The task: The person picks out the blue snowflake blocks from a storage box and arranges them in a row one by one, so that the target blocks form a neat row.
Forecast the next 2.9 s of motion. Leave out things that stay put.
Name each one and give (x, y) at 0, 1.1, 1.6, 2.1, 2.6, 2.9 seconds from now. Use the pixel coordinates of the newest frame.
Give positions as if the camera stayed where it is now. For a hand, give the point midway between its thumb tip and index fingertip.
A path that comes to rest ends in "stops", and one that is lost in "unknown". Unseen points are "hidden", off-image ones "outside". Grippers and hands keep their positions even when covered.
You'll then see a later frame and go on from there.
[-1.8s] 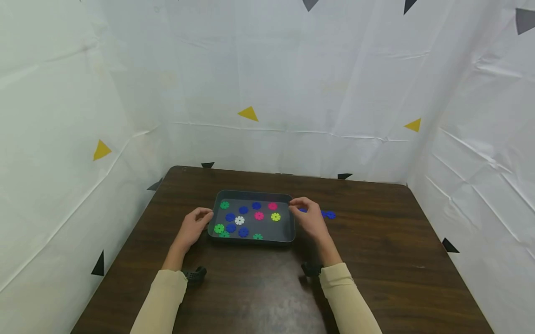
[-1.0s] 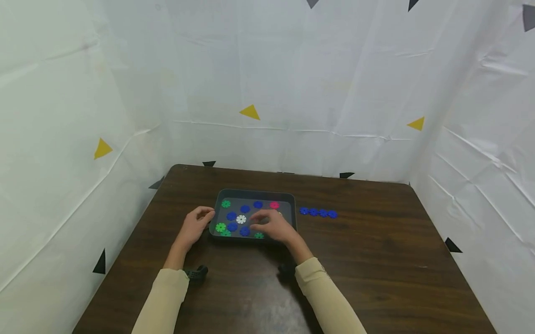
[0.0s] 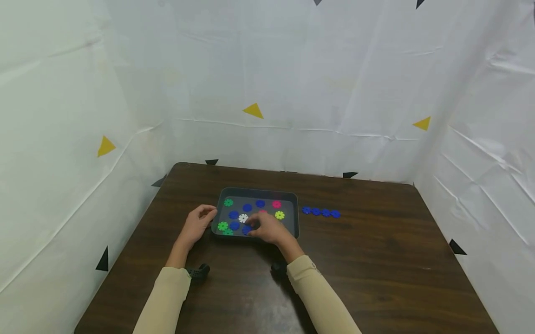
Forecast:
blue snowflake block: (247, 230) (247, 230) (249, 231) (253, 223) (263, 220) (275, 216)
right hand: (250, 227) (251, 226) (253, 226) (258, 221) (269, 218) (279, 213)

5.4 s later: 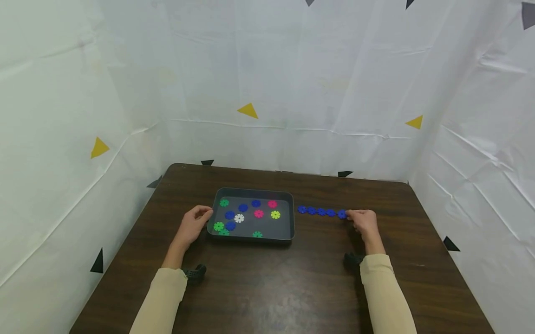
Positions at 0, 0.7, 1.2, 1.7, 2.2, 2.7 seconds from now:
right hand: (345, 212) (344, 211) (347, 209) (337, 206) (303, 204) (267, 210)

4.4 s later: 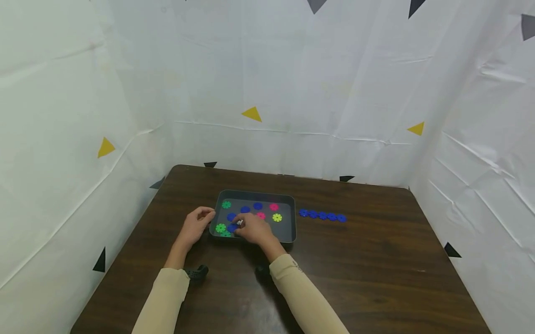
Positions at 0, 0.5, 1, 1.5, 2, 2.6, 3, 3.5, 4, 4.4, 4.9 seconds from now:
blue snowflake block: (232, 228) (233, 228) (237, 229) (250, 222) (270, 216) (295, 208) (316, 206) (343, 206) (354, 218) stops
right hand: (238, 225) (241, 226) (244, 224) (256, 218) (275, 213) (301, 206) (320, 204) (346, 206) (356, 215) stops

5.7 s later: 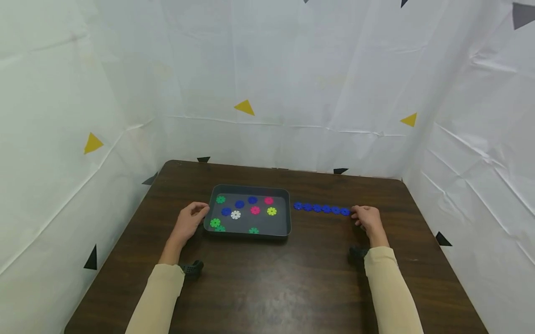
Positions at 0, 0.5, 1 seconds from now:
right hand: (350, 208) (345, 206) (322, 200)

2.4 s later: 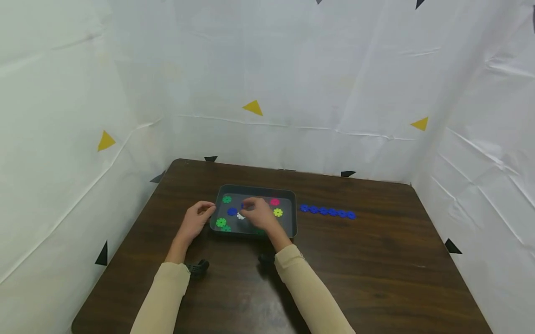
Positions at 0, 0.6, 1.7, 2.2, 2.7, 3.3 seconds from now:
blue snowflake block: (232, 212) (232, 212) (231, 212) (230, 212) (236, 208) (258, 208)
right hand: (245, 206) (238, 208) (234, 209) (236, 207) (242, 206) (264, 207)

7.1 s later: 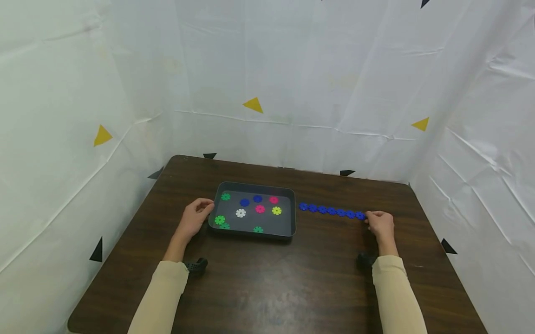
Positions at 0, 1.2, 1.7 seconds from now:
right hand: (364, 213) (296, 192) (269, 192)

